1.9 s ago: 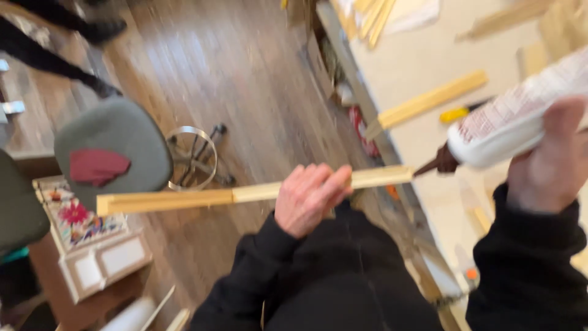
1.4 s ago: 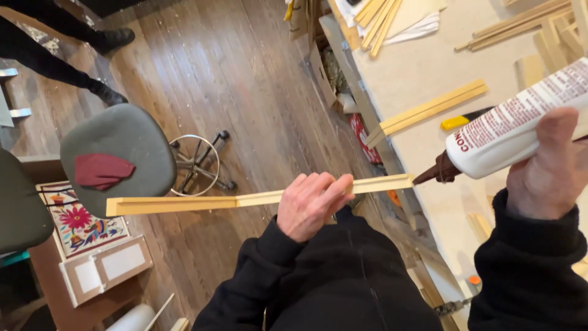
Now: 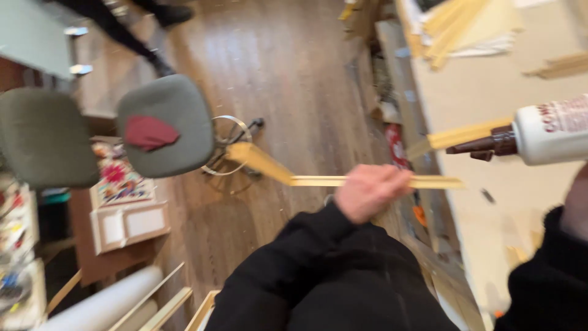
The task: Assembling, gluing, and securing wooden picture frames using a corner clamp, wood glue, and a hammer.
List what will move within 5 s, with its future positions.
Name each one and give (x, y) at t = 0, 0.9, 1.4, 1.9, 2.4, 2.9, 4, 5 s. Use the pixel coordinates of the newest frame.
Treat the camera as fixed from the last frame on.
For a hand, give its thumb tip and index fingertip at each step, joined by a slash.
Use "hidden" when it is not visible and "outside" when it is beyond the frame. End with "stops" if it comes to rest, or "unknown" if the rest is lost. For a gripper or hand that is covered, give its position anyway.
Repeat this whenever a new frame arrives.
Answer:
L-shaped wooden frame half: (293, 181) (336, 188) (337, 191) (338, 190) (325, 188) (295, 187) (278, 193) (264, 179)
white glue bottle with brown nozzle: (562, 131) (435, 103) (435, 110) (440, 103) (487, 82) outside hidden outside
left hand: (408, 189)/(404, 178) (442, 221)/(439, 214) (443, 223)/(437, 216) (436, 223)/(441, 218) (429, 218)/(435, 207) (385, 185)/(388, 172) (390, 184)/(387, 173) (376, 194)/(379, 174)
right hand: outside/(568, 94) (486, 118)/(466, 90) (482, 121)/(463, 99) (489, 112)/(471, 90) (539, 100)/(544, 73) outside unknown

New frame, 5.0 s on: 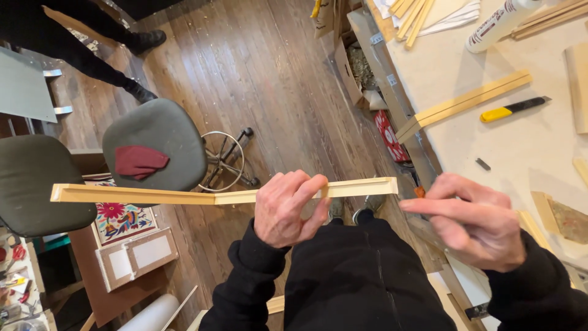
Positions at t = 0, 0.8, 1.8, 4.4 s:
L-shaped wooden frame half: (216, 199) (211, 201) (206, 207) (316, 214)
left hand: (327, 199)/(323, 181) (325, 200)/(322, 182) (320, 204)/(316, 187) (402, 213)/(417, 183)
right hand: (434, 208)/(414, 193) (422, 189)/(403, 172) (424, 196)/(404, 178) unknown

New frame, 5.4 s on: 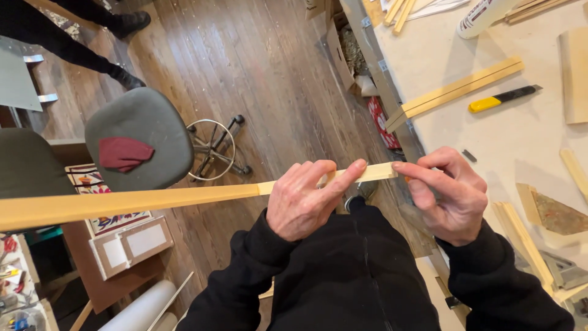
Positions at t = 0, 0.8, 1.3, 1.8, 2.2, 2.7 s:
L-shaped wooden frame half: (259, 189) (251, 184) (247, 185) (251, 185) (276, 180) (446, 227)
left hand: (337, 193)/(361, 162) (333, 186)/(355, 155) (330, 189)/(350, 157) (334, 190)/(356, 160) (351, 197)/(373, 171) (448, 152)/(482, 164)
right hand: (413, 178)/(403, 164) (408, 180)/(398, 165) (403, 184)/(395, 166) (413, 175)/(403, 159) (444, 164)/(437, 140) (469, 188)/(512, 163)

